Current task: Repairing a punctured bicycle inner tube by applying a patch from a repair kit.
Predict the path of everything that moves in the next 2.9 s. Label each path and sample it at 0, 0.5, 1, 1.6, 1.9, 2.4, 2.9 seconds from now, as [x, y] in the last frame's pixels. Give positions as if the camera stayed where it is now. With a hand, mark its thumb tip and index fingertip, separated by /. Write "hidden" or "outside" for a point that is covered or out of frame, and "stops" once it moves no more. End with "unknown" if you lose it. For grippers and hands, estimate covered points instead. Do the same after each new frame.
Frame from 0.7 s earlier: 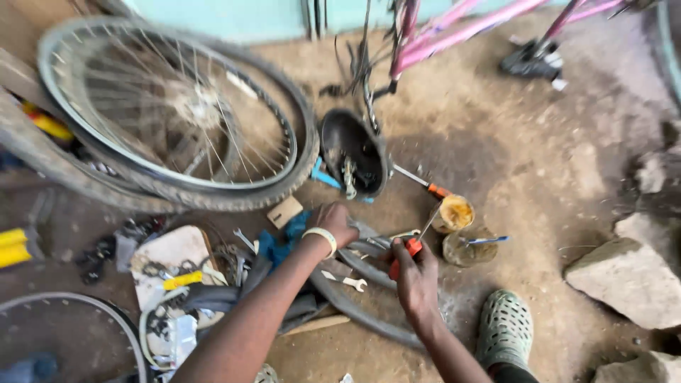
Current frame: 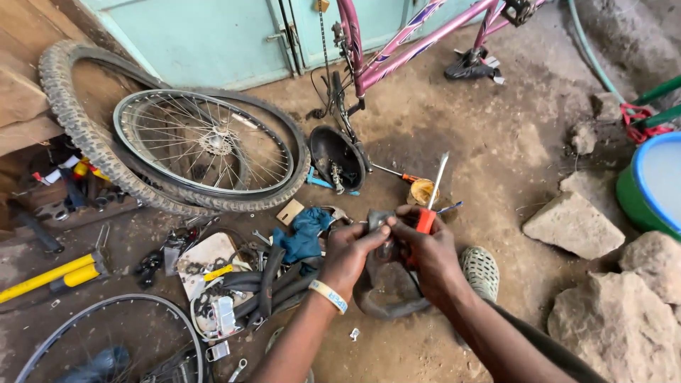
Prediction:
orange-handled flathead screwdriver: [429, 210] [430, 187] [435, 188] [428, 186] [416, 185] [383, 196] [382, 199]
gray bicycle inner tube: [384, 255] [390, 218] [392, 227] [384, 229] [373, 221] [360, 222] [353, 225]
left hand: [392, 230]/[389, 238] [396, 207]/[397, 212] [394, 208]/[405, 210] [376, 209]/[386, 216] [364, 194]/[378, 193] [358, 186]/[370, 192] [353, 200]/[362, 196]
right hand: [381, 218]/[393, 210] [399, 190]/[404, 185] [399, 199]/[409, 190] [398, 191]/[404, 185] [378, 198]/[393, 191] [361, 216]/[377, 197] [355, 217]/[372, 209]

